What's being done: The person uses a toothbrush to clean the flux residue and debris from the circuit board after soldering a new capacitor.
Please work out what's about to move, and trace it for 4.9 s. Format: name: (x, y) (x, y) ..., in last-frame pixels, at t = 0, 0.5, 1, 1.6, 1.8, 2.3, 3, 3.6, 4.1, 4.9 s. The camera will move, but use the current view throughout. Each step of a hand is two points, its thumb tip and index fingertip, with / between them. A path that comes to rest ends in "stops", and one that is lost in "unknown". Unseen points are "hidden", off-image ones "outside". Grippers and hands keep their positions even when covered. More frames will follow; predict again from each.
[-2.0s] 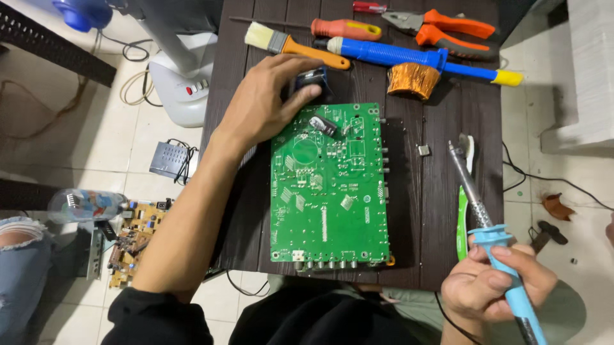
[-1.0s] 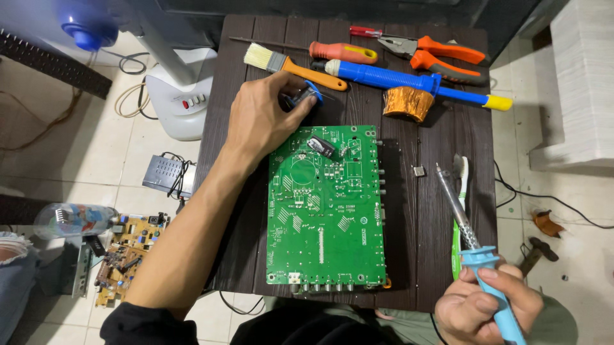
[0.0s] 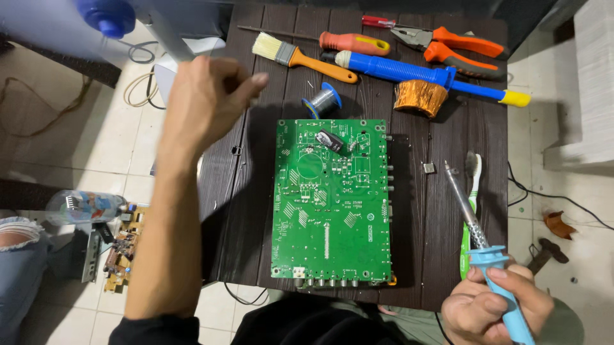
light blue soldering iron: (488, 258) (488, 261) (497, 288) (455, 305) (453, 306) (453, 306) (467, 293) (438, 212) (412, 173) (409, 176)
left hand: (272, 80)/(247, 105) (236, 164)/(235, 161) (312, 260)/(308, 259) (319, 276)/(319, 275) (320, 273)/(320, 275) (321, 270)/(319, 268) (271, 220)/(271, 216) (284, 221)/(267, 188) (304, 224)/(271, 181) (300, 222)/(271, 179)
right hand: (502, 298)/(496, 278) (507, 300)/(497, 283) (553, 306)/(528, 301) (499, 319)/(478, 318) (498, 321)/(480, 321) (495, 312)/(481, 317) (528, 318)/(489, 311) (492, 231)/(468, 225) (454, 141)/(440, 169) (438, 141)/(435, 170)

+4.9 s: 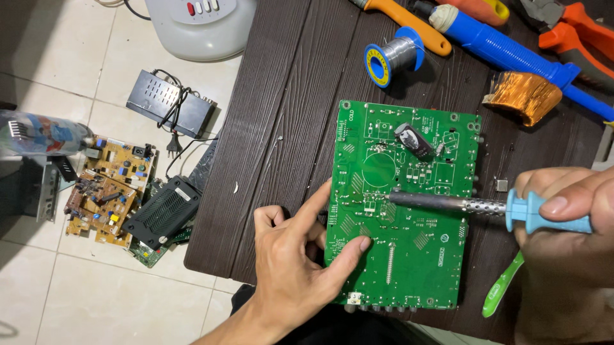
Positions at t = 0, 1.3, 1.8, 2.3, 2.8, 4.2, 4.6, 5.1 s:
light blue soldering iron: (522, 211) (525, 212) (500, 211) (472, 204) (470, 201) (467, 194) (470, 197) (508, 193)
right hand: (591, 181)/(571, 216) (596, 183)/(567, 221) (570, 199)/(531, 215) (524, 171)/(496, 202) (505, 184)/(491, 199) (491, 165)/(482, 190) (497, 187)/(498, 181) (534, 202)/(547, 162)

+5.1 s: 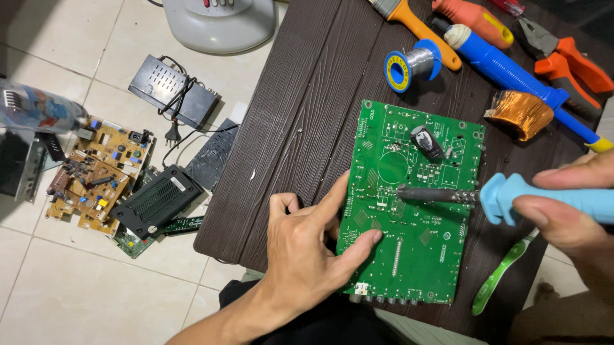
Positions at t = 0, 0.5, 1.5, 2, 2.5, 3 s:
light blue soldering iron: (502, 199) (480, 184) (478, 215) (474, 220) (483, 210) (483, 203)
right hand: (525, 209)/(538, 173) (490, 202)/(509, 161) (493, 255)/(482, 215) (492, 254)/(480, 222) (508, 245)/(493, 206) (497, 229)/(492, 195)

